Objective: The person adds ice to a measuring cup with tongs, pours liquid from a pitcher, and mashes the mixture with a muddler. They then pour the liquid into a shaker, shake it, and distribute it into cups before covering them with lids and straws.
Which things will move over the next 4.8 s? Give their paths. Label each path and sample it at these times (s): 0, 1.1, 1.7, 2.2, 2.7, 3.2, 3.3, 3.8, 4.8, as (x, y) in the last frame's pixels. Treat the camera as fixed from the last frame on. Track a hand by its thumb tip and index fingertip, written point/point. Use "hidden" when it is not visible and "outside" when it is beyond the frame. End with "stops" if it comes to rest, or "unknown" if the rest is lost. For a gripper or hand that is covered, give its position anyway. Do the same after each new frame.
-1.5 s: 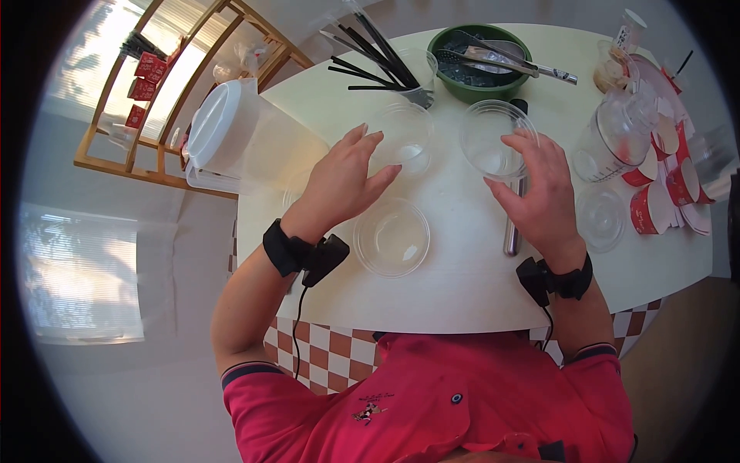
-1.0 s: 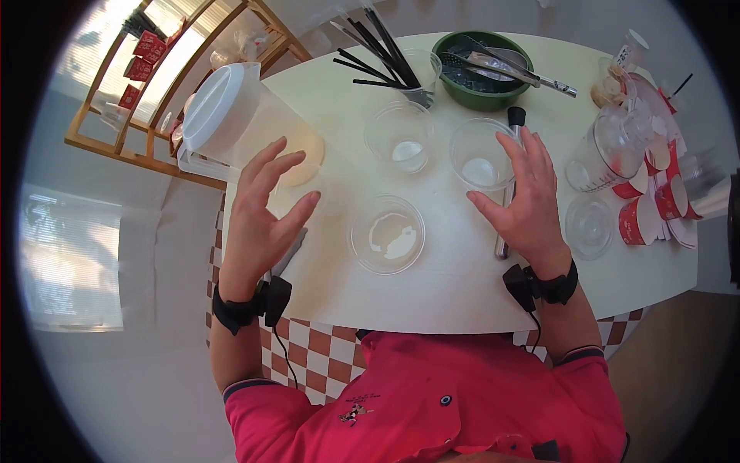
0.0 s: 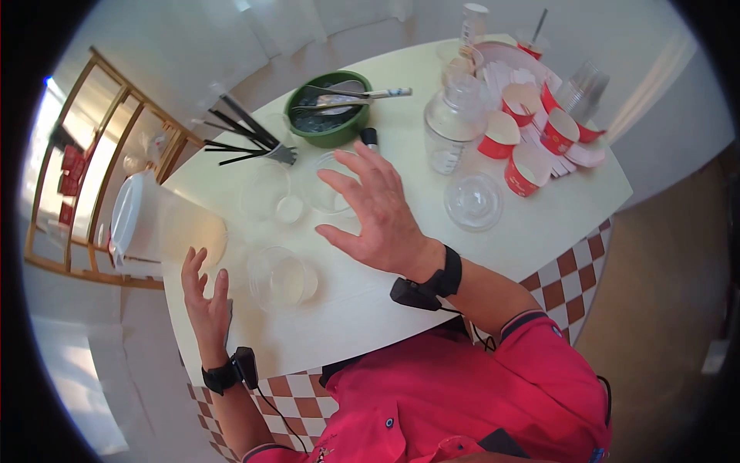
white pitcher lid: (127, 216) (129, 221) (135, 218) (141, 207) (140, 206) (140, 207) (140, 206) (143, 205) (125, 167)
left hand: (220, 273)/(203, 250) (126, 239)/(107, 227) (135, 240)/(106, 224) (133, 240)/(105, 223) (104, 235)/(118, 222) stops
right hand: (326, 229)/(324, 175) (118, 229)/(122, 212) (121, 227)/(129, 206) (122, 220)/(139, 197) (121, 219)/(138, 196) (123, 224)/(130, 201) (122, 222)/(129, 200) (123, 224)/(136, 200) (107, 173)/(128, 172)

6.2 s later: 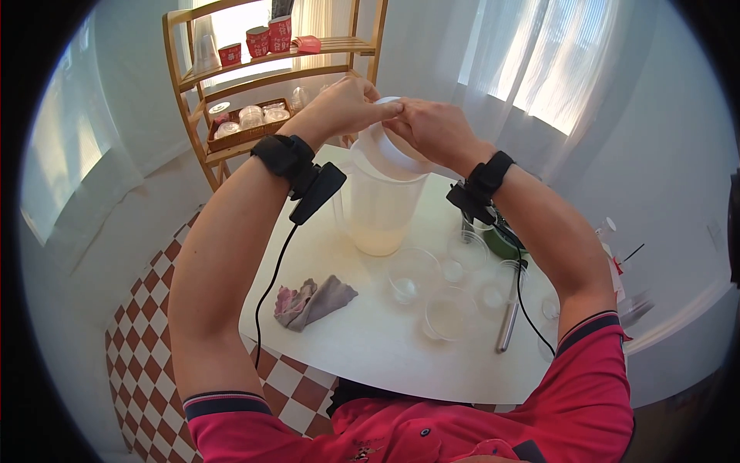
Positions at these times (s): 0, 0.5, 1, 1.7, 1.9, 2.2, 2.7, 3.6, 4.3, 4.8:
white pitcher lid: (393, 139) (399, 135) (401, 125) (404, 111) (399, 100) (389, 91) (388, 91) (387, 90) (393, 93) (396, 142)
clear plastic cup: (449, 314) (449, 314) (478, 283) (517, 238) (493, 184) (463, 160) (445, 142) (415, 146) (483, 149) (465, 316)
left hand: (398, 108)/(374, 106) (369, 85)/(379, 95) unknown
right hand: (387, 120)/(393, 114) (476, 202)/(479, 180) unknown

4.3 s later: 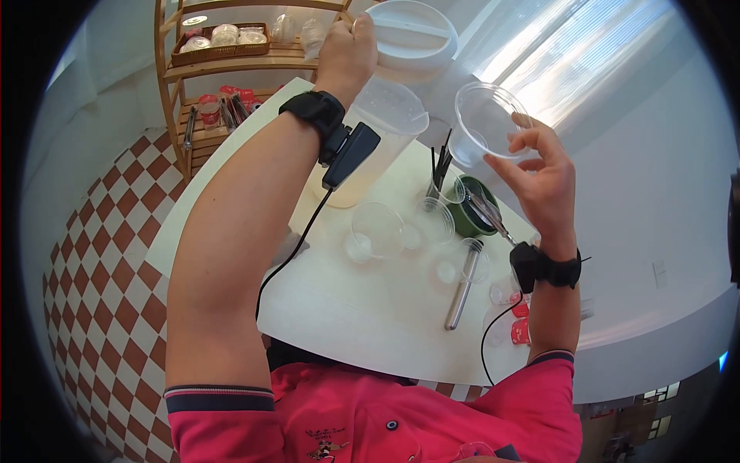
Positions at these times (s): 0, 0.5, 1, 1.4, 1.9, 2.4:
white pitcher lid: (409, 37) (392, 88) (364, 95) (394, 108) (384, 103) (378, 107)
clear plastic cup: (488, 123) (434, 288) (404, 288) stops
left hand: (364, 13)/(355, 31) (375, 41)/(355, 63) (355, 62)/(332, 71) (403, 108)/(390, 87) (399, 101)/(376, 81) (394, 104)/(369, 84)
right hand: (488, 160)/(511, 151) (431, 320)/(452, 308) (416, 317)/(435, 296) (419, 315)/(437, 294) (421, 315)/(440, 296) (423, 314)/(445, 291)

